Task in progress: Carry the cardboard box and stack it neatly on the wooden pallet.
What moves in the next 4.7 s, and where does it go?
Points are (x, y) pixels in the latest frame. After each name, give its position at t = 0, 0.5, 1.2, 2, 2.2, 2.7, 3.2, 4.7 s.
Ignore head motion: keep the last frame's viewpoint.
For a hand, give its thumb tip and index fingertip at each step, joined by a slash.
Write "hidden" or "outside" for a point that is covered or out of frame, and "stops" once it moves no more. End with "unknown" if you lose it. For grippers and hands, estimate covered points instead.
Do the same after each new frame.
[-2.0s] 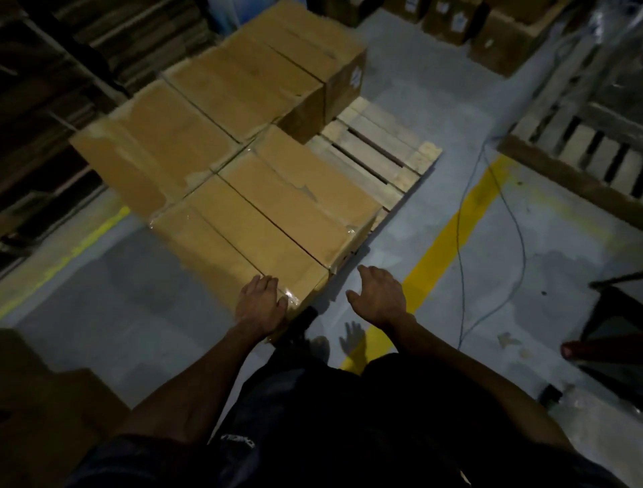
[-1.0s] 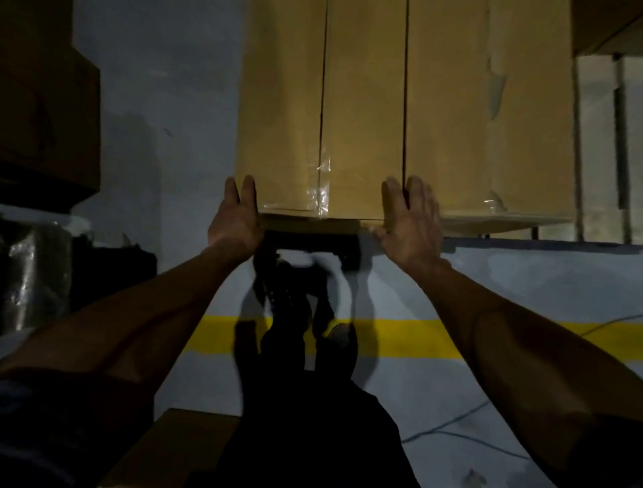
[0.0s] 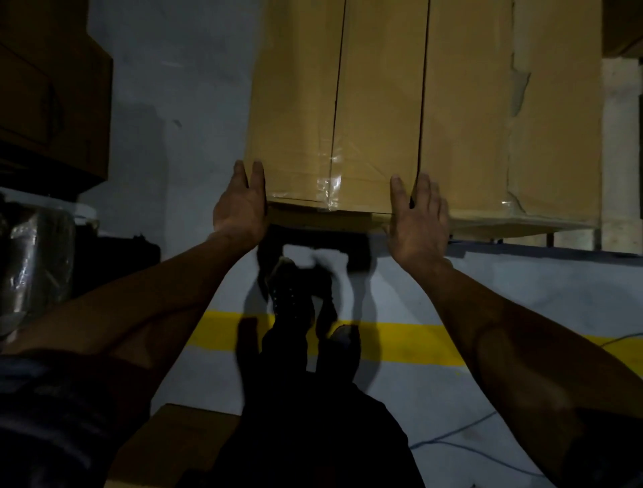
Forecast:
taped brown cardboard box: (340, 101) (335, 77) (335, 77) (335, 77) hidden hidden hidden hidden
left hand: (263, 210)/(253, 161) (315, 260)/(297, 226) outside/(580, 316) unknown
right hand: (387, 223)/(400, 173) (484, 315)/(501, 291) outside unknown

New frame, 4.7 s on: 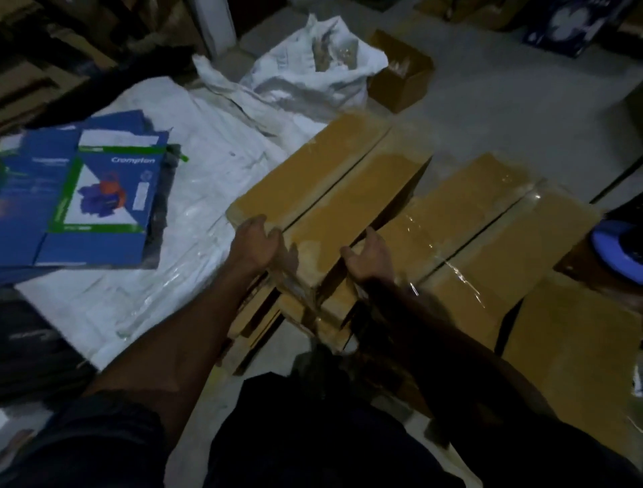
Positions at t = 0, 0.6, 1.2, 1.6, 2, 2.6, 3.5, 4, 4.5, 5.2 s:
taped brown cardboard box: (327, 196) (340, 226) (340, 234) (327, 219) (306, 239) (267, 299) (321, 487) outside outside hidden
left hand: (277, 227)/(263, 215) (312, 156)/(301, 157) (306, 163)/(307, 152) (270, 147)/(271, 130) (203, 189)/(211, 163) (98, 287)/(118, 241) outside/(287, 441) outside unknown
right hand: (341, 244)/(368, 229) (351, 183)/(400, 191) (350, 185)/(396, 192) (326, 175)/(382, 173) (268, 231)/(347, 229) (164, 363)/(261, 365) outside unknown

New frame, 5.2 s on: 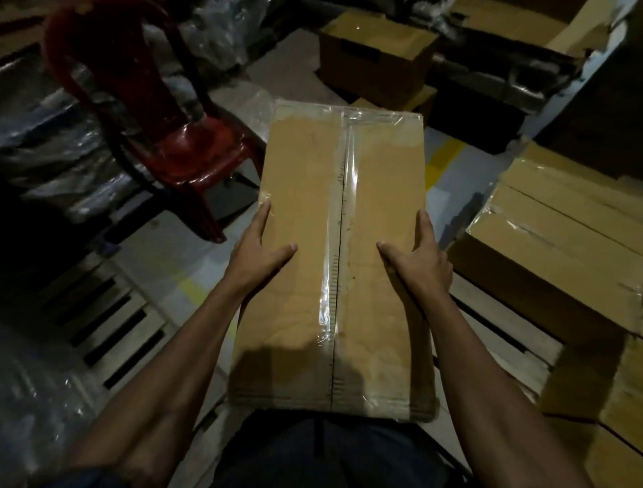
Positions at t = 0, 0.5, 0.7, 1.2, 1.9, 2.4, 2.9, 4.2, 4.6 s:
taped brown cardboard box: (339, 254) (402, 170) (429, 177) (461, 226) (497, 279) (484, 296) (489, 315) (487, 328) (503, 328)
left hand: (296, 242)/(264, 196) (371, 135)/(361, 94) (406, 121)/(405, 88) (471, 134)/(498, 110) (554, 202)/(585, 197) (535, 250)/(564, 246) (531, 276)/(550, 275) (519, 291)/(546, 292) (489, 263)/(512, 269)
right hand: (382, 237)/(427, 207) (447, 153)/(500, 144) (468, 151)/(525, 152) (503, 184)/(558, 214) (544, 271)/(578, 323) (521, 294)/(537, 336) (518, 312)/(523, 355) (506, 329)/(517, 359) (465, 299)/(479, 323)

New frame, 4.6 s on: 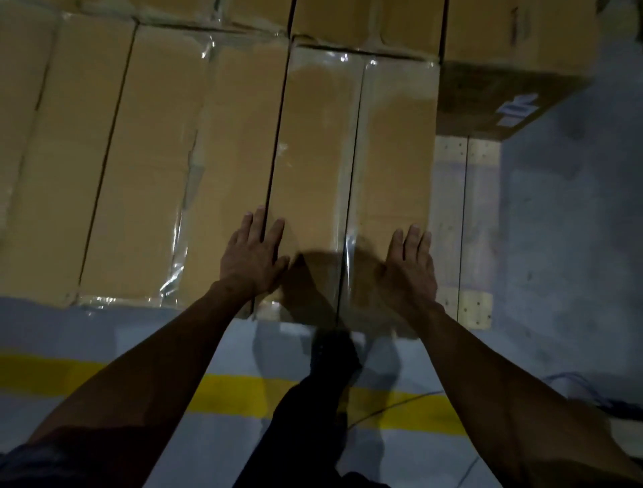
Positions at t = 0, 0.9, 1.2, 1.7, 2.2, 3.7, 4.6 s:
left hand: (289, 254)/(277, 213) (260, 318)/(261, 274) (250, 317)/(258, 276) (265, 343)/(268, 308) outside outside outside
right hand: (376, 264)/(402, 230) (357, 331)/(388, 285) (357, 329)/(388, 284) (378, 347)/(396, 330) outside outside outside

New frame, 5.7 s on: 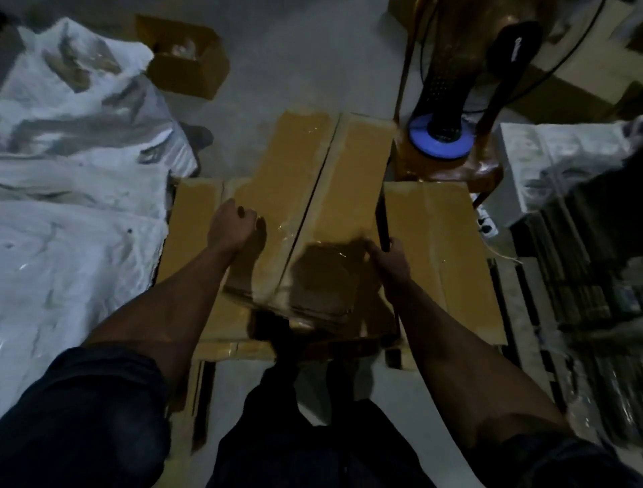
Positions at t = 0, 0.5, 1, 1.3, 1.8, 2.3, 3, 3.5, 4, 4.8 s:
taped brown cardboard box: (309, 216) (316, 220) (320, 227) (325, 250) (381, 348) outside outside outside outside outside
left hand: (253, 208)/(233, 202) (279, 181)/(256, 157) (281, 188)/(260, 157) (287, 208)/(270, 169) (354, 325)/(352, 250) outside outside unknown
right hand: (361, 228)/(385, 237) (338, 205)/(383, 196) (336, 209)/(381, 193) (344, 239)/(398, 224) (411, 407)/(500, 418) outside unknown

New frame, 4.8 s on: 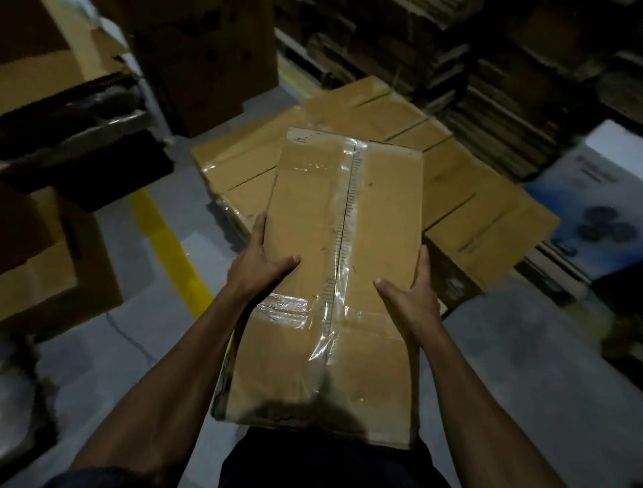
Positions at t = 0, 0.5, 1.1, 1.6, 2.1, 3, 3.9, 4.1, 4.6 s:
taped brown cardboard box: (334, 282) (407, 316) (412, 318) (410, 305) (403, 305) (401, 304) (396, 308) stops
left hand: (300, 256)/(263, 210) (393, 275)/(359, 228) (403, 280)/(380, 253) (392, 284)/(385, 258) (391, 286)/(380, 262) (384, 288)/(381, 264) (361, 304)/(368, 278) (341, 319)/(349, 290) (318, 324)/(338, 297)
right hand: (377, 278)/(425, 245) (452, 318)/(500, 309) (448, 332)/(492, 336) (429, 321)/(461, 334) (420, 319)/(450, 331) (430, 320)/(444, 331) (399, 346)/(420, 349) (377, 359)/(400, 361) (348, 379)/(386, 372)

